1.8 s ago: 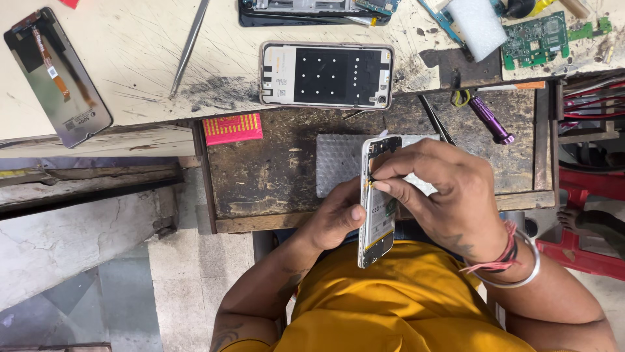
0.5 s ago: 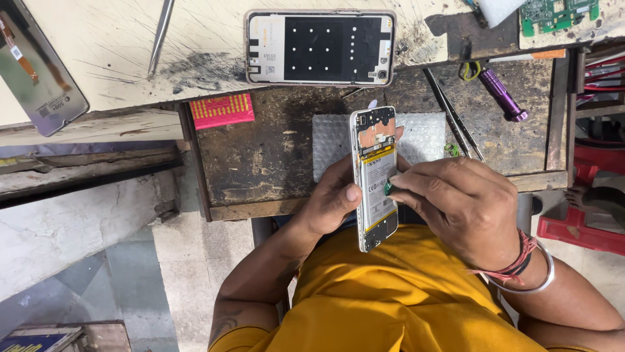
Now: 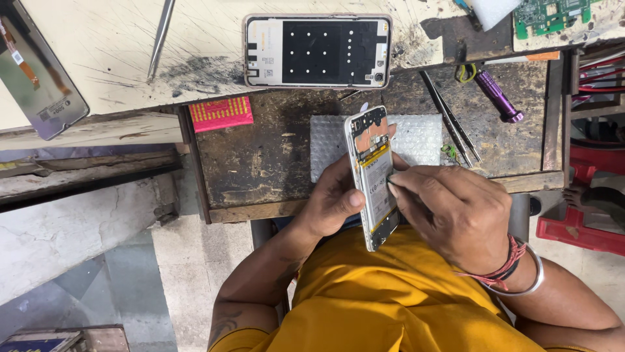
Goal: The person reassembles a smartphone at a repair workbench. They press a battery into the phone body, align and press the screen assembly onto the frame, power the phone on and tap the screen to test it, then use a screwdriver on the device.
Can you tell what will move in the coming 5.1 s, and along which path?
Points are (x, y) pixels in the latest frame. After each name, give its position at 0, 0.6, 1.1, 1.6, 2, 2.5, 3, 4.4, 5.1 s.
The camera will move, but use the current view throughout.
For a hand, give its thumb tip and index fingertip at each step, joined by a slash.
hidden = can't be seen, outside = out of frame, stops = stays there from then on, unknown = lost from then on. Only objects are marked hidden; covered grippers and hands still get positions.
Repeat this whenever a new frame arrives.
left hand: (360, 198)/(388, 139) (356, 204)/(375, 133) (359, 207)/(377, 136) (366, 201)/(370, 128) (372, 207)/(372, 127) (373, 209)/(372, 127) (375, 213)/(373, 131) (397, 212)/(383, 130) (398, 207)/(383, 128)
right hand: (398, 189)/(401, 174) (405, 176)/(415, 174) (405, 178)/(415, 174) (389, 186)/(402, 165) (392, 173)/(404, 166) (397, 171)/(406, 168) (398, 172)/(405, 169) (401, 160)/(403, 153) (399, 156)/(402, 150)

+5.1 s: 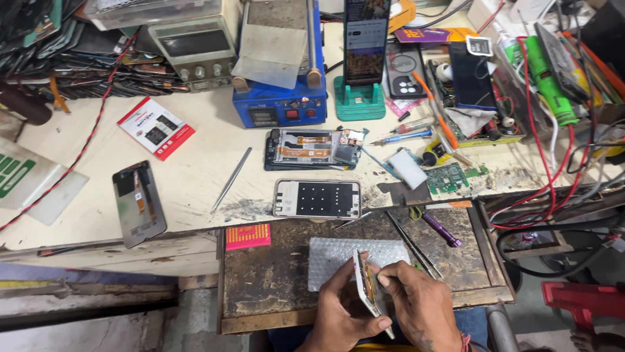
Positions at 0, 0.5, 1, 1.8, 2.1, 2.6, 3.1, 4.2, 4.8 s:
white smartphone with exposed battery: (369, 291) (370, 291) (368, 292) (363, 284) (372, 290) (373, 303) (378, 295) (387, 297) (377, 308)
left hand: (385, 321)/(367, 255) (386, 322)/(367, 256) (386, 324)/(366, 258) (381, 317)/(357, 249) (386, 325)/(363, 258) (375, 340)/(371, 263) (330, 298)/(381, 285) (406, 325)/(369, 264) (394, 338)/(375, 281)
right hand: (383, 278)/(384, 273) (383, 276)/(388, 273) (381, 276)/(388, 274) (377, 281)/(378, 266) (381, 275)/(382, 266) (387, 296)/(382, 285) (410, 288)/(407, 277) (395, 314)/(390, 307) (383, 329)/(385, 328)

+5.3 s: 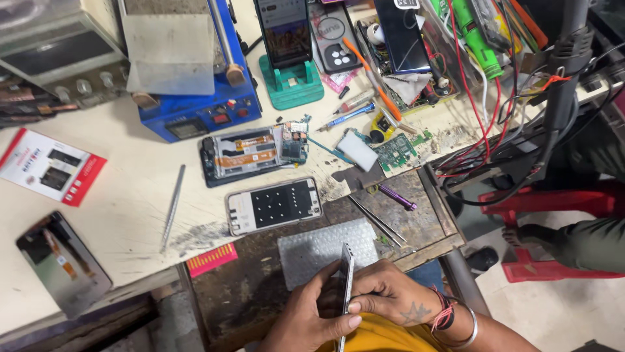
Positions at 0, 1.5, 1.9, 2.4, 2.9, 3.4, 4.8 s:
white smartphone with exposed battery: (347, 296) (364, 314) (372, 304) (378, 323) (378, 330) stops
left hand: (356, 319)/(347, 266) (373, 324)/(362, 297) (383, 324)/(370, 295) (391, 345)/(372, 308) outside/(377, 304) outside/(380, 318) outside/(382, 319)
right hand: (350, 310)/(352, 307) (367, 315)/(368, 314) (377, 309)/(377, 305) (386, 334)/(392, 330) outside/(406, 343) outside outside

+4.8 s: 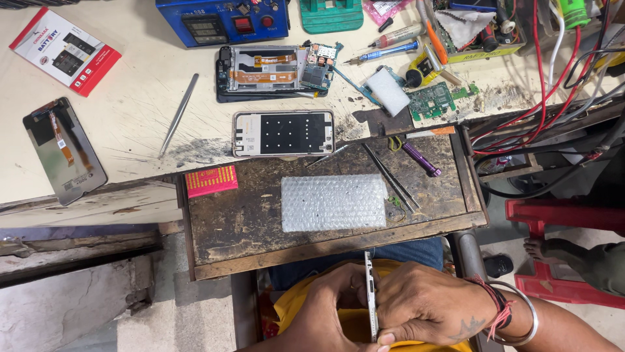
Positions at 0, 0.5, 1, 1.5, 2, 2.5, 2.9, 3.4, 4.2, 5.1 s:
white smartphone with exposed battery: (371, 298) (372, 296) (373, 295) (371, 298) (371, 300) (371, 294) (370, 289) (376, 304) (353, 251) (362, 240)
left hand: (387, 342)/(378, 286) (388, 339)/(378, 287) (387, 339)/(378, 288) (385, 342)/(377, 290) (385, 339)/(376, 294) (383, 333)/(377, 277) (383, 318)/(373, 268) (378, 329)/(387, 288) (304, 245)/(342, 238) (359, 257)/(365, 245)
right hand: (384, 342)/(402, 336) (386, 341)/(402, 335) (386, 341)/(404, 333) (385, 344)/(401, 335) (386, 343)/(400, 337) (380, 329)/(393, 320) (379, 303)/(382, 288) (381, 318)/(374, 272) (378, 254)/(373, 245) (382, 248)/(374, 238)

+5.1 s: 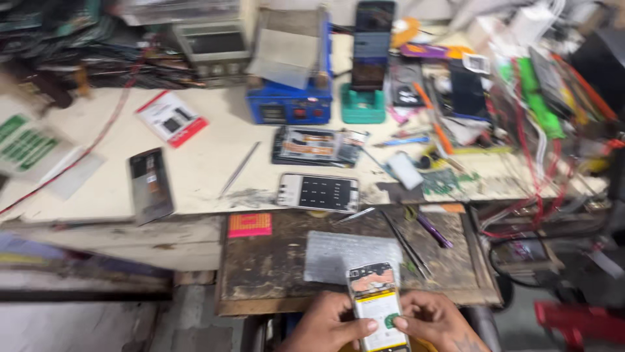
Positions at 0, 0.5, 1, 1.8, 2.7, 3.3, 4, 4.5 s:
white smartphone with exposed battery: (378, 311) (381, 308) (367, 297) (374, 299) (373, 290) (367, 297) (361, 295) (368, 290)
left hand: (374, 326)/(381, 315) (375, 316)/(378, 313) (361, 302)/(367, 304) (371, 310)/(378, 311) (355, 290)/(369, 302) (345, 292)/(363, 292) (338, 291)/(354, 296) (342, 284)/(362, 294)
right hand: (398, 323)/(390, 312) (401, 322)/(402, 317) (533, 271)/(551, 242) (409, 316)/(398, 305) outside/(383, 289) outside/(377, 298) outside/(369, 295) (387, 319)/(380, 293)

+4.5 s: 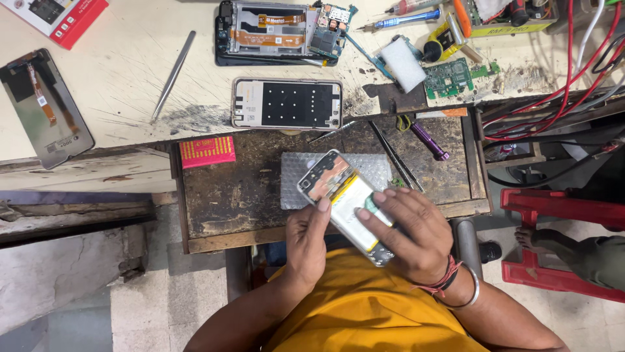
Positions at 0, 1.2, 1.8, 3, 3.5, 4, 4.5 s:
white smartphone with exposed battery: (351, 206) (338, 181) (340, 191) stops
left hand: (322, 202)/(344, 209) (341, 165)/(345, 158) (344, 179)/(352, 173) (344, 174)/(350, 169) stops
right hand: (371, 233)/(364, 212) (381, 202)/(371, 190) (368, 193)/(361, 186) (364, 190)/(358, 187) stops

